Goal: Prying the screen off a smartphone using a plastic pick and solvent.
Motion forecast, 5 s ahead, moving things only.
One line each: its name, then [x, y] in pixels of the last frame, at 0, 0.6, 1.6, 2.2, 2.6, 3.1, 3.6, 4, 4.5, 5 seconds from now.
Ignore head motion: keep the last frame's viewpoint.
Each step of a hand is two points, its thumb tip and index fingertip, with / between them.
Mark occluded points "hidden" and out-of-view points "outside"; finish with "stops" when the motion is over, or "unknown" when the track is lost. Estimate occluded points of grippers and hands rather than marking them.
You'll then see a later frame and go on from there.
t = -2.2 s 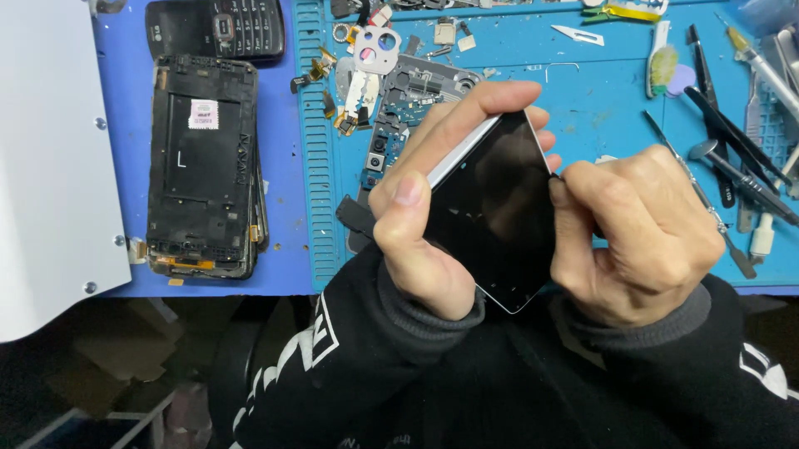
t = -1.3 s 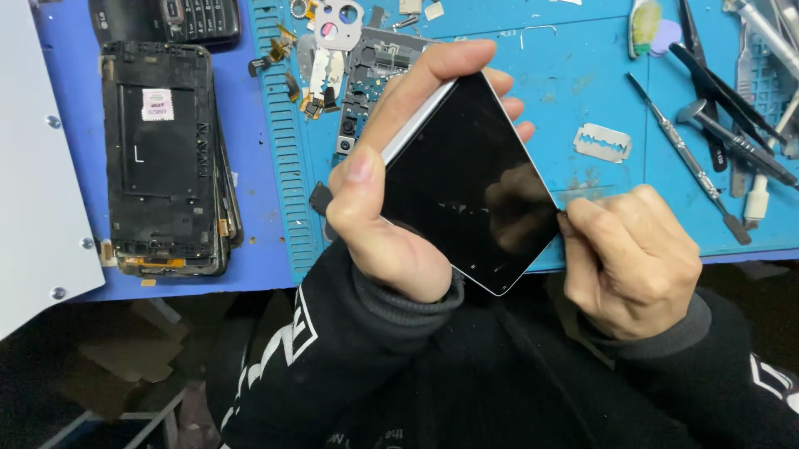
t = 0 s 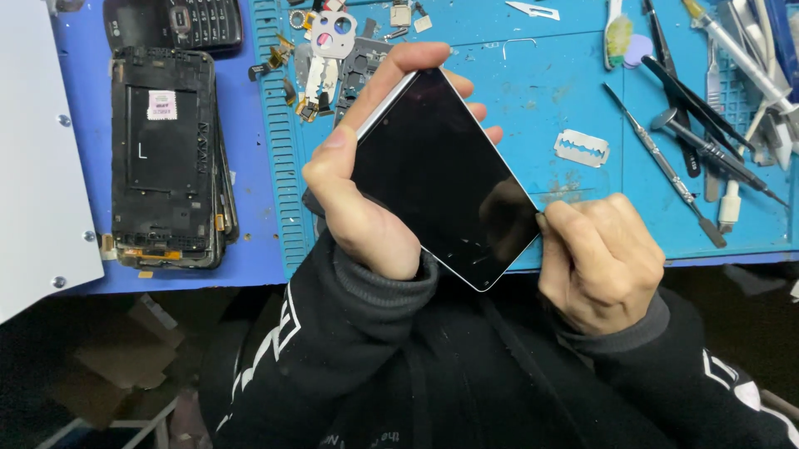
white-framed smartphone: [443, 177] [440, 178] [444, 187] [431, 185] [438, 190] [437, 208] [457, 195] [460, 195] [453, 197] [452, 196]
black plastic pick: [541, 213] [537, 207] [525, 170] [494, 118] [495, 100] [661, 116] [538, 175] [528, 172] [529, 179] [529, 182]
left hand: [341, 134]/[436, 70] [329, 146]/[431, 89] [351, 154]/[467, 94] [355, 158]/[457, 87] [369, 176]/[455, 94] [345, 170]/[454, 96] [334, 158]/[439, 99] [349, 164]/[450, 101] [345, 176]/[471, 108] [371, 165]/[479, 108]
right hand: [555, 219]/[552, 212] [547, 211]/[546, 205] [540, 168]/[540, 172] [515, 124]/[512, 126] [512, 104]/[514, 105] [651, 133]/[650, 133] [546, 179]/[552, 162] [537, 176]/[550, 171] [537, 185]/[546, 180] [535, 173]/[542, 177]

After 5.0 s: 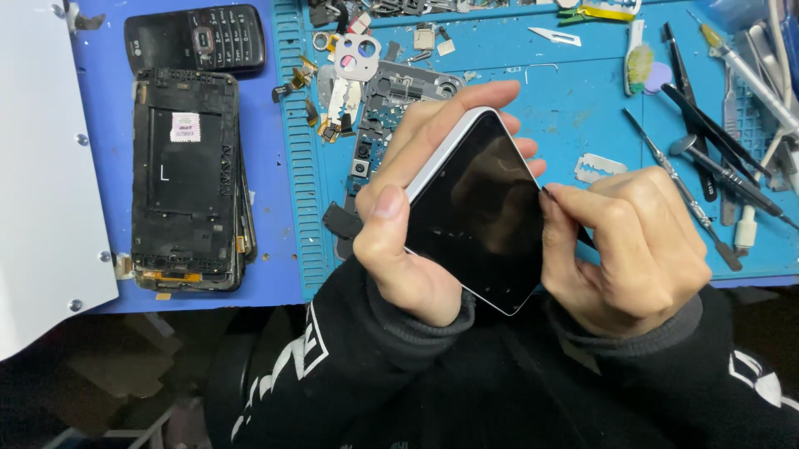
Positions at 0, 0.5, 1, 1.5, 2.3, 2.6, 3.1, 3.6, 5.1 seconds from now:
white-framed smartphone: [477, 208] [468, 203] [464, 201] [472, 210] [469, 214] [472, 215] [484, 222] [498, 226] [498, 223]
black plastic pick: [547, 192] [545, 186] [536, 182] [548, 164] [531, 124] [542, 147] [552, 200] [571, 235] [566, 223]
left hand: [399, 177]/[502, 117] [380, 186]/[503, 117] [377, 181]/[496, 110] [389, 204]/[505, 121] [414, 205]/[503, 115] [414, 201]/[510, 112] [420, 205]/[511, 118] [404, 208]/[506, 123] [415, 212]/[519, 134]
right hand: [552, 183]/[561, 187] [553, 179]/[557, 182] [547, 174]/[550, 176] [546, 158]/[561, 166] [555, 147]/[558, 142] [550, 144]/[557, 153] [562, 194]/[567, 201] [579, 233]/[582, 234] [573, 217]/[583, 222]

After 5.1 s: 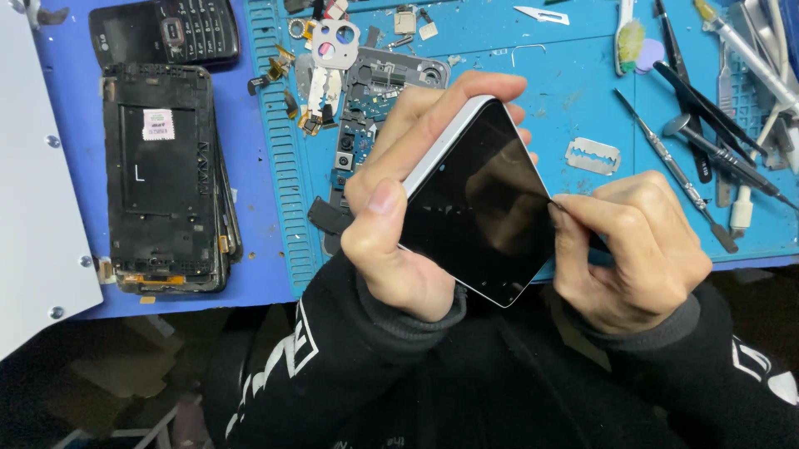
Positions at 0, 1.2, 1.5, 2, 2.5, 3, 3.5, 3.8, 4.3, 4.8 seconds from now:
white-framed smartphone: [477, 200] [486, 245] [497, 231] [496, 185] [497, 175] [506, 182] [497, 180] [496, 189] [497, 196] [494, 196]
black plastic pick: [553, 202] [542, 160] [550, 173] [562, 190] [571, 204] [573, 205] [569, 203] [561, 211] [559, 207] [551, 190]
left hand: [386, 188]/[498, 109] [392, 208]/[517, 90] [376, 204]/[503, 108] [386, 164]/[488, 96] [388, 162]/[491, 96] [416, 173]/[497, 96] [402, 171]/[490, 98] [398, 164]/[488, 91] [404, 179]/[504, 105] [408, 185]/[511, 110]
right hand: [560, 196]/[569, 200] [553, 162]/[564, 153] [594, 181]/[598, 162] [593, 209]/[593, 190] [581, 211]/[594, 198] [577, 212]/[591, 199] [575, 206]/[587, 197] [570, 214]/[576, 204] [568, 208]/[572, 201] [565, 189]/[566, 181]

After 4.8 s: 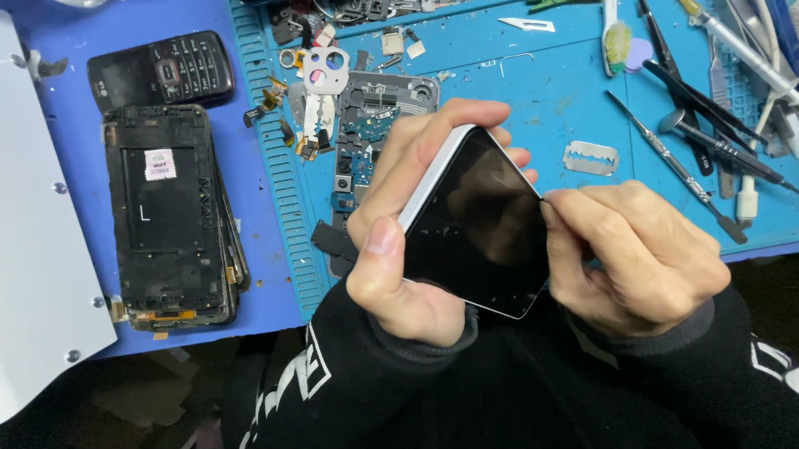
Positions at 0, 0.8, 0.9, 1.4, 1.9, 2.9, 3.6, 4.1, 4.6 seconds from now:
white-framed smartphone: [477, 221] [463, 266] [457, 264] [458, 263] [475, 247] [485, 204] [483, 204] [482, 206] [476, 207]
black plastic pick: [544, 200] [499, 146] [491, 140] [501, 158] [530, 186] [561, 203] [557, 205] [554, 204] [547, 205]
left hand: [379, 224]/[492, 126] [378, 252]/[487, 111] [372, 249]/[481, 111] [374, 249]/[474, 112] [363, 227]/[465, 103] [385, 189]/[466, 102] [382, 187]/[464, 105] [382, 194]/[468, 113] [371, 194]/[464, 120]
right hand: [560, 197]/[558, 190] [519, 146]/[529, 139] [511, 135]/[521, 132] [520, 155]/[523, 147] [542, 192]/[548, 188] [561, 208]/[587, 188] [560, 212]/[571, 194] [558, 202]/[573, 198] [552, 209]/[559, 199]

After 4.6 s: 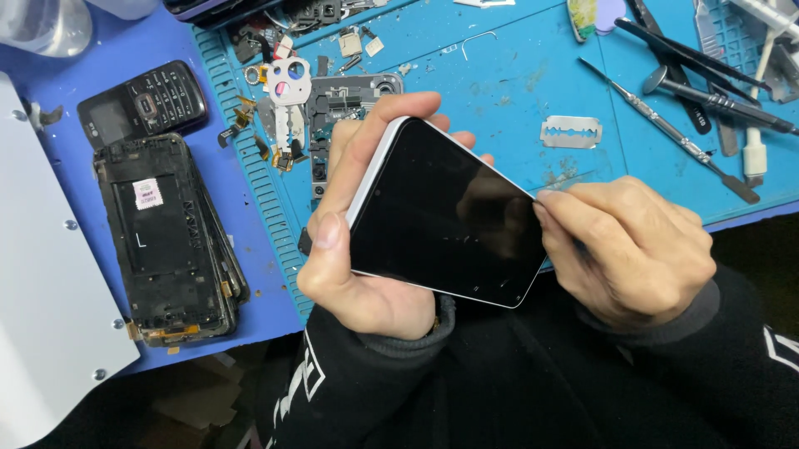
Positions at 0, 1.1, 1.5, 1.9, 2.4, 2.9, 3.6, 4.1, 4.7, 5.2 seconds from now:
white-framed smartphone: [442, 215] [437, 221] [439, 272] [441, 266] [436, 256] [433, 249] [422, 231] [418, 236] [429, 226] [449, 216]
black plastic pick: [537, 201] [524, 185] [535, 196] [534, 195] [527, 197] [515, 182] [473, 155] [465, 146] [494, 172] [545, 193]
left hand: [323, 215]/[428, 126] [323, 226]/[436, 119] [303, 254]/[438, 112] [302, 255]/[435, 103] [301, 241]/[427, 107] [319, 256]/[439, 112] [341, 230]/[441, 124] [344, 229]/[436, 121] [344, 218]/[435, 121] [338, 222]/[435, 126]
right hand: [544, 205]/[546, 194] [536, 183]/[540, 179] [548, 195]/[555, 188] [542, 194]/[553, 188] [538, 199]/[544, 189] [535, 170]/[534, 174] [488, 150]/[485, 147] [481, 134]/[481, 140] [513, 170]/[504, 161] [560, 188]/[556, 180]

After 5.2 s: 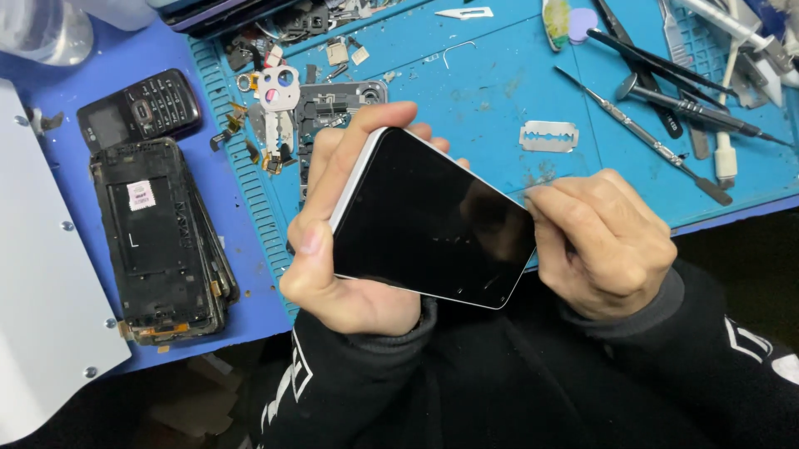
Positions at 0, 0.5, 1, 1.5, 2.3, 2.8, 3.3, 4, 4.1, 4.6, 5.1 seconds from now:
white-framed smartphone: [427, 222] [429, 208] [424, 206] [421, 204] [411, 203] [407, 209] [416, 210] [410, 216] [403, 218] [406, 212] [400, 215]
black plastic pick: [527, 197] [551, 204] [538, 212] [533, 206] [520, 203] [501, 192] [526, 212] [521, 203] [510, 204] [525, 213] [502, 197]
left hand: [312, 230]/[414, 133] [309, 203]/[380, 106] [312, 215]/[386, 121] [309, 216]/[384, 126] [293, 203]/[403, 120] [300, 209]/[413, 126] [299, 208]/[408, 119] [295, 217]/[411, 126] [287, 218]/[405, 131] [290, 214]/[413, 126] [287, 220]/[416, 132]
right hand: [542, 192]/[536, 184] [555, 207]/[564, 196] [547, 213]/[554, 206] [540, 205]/[547, 200] [530, 200]/[529, 198] [510, 193]/[514, 186] [535, 212]/[536, 208] [530, 197]/[533, 199] [521, 204]/[521, 201] [539, 222]/[533, 213] [516, 201]/[512, 191]

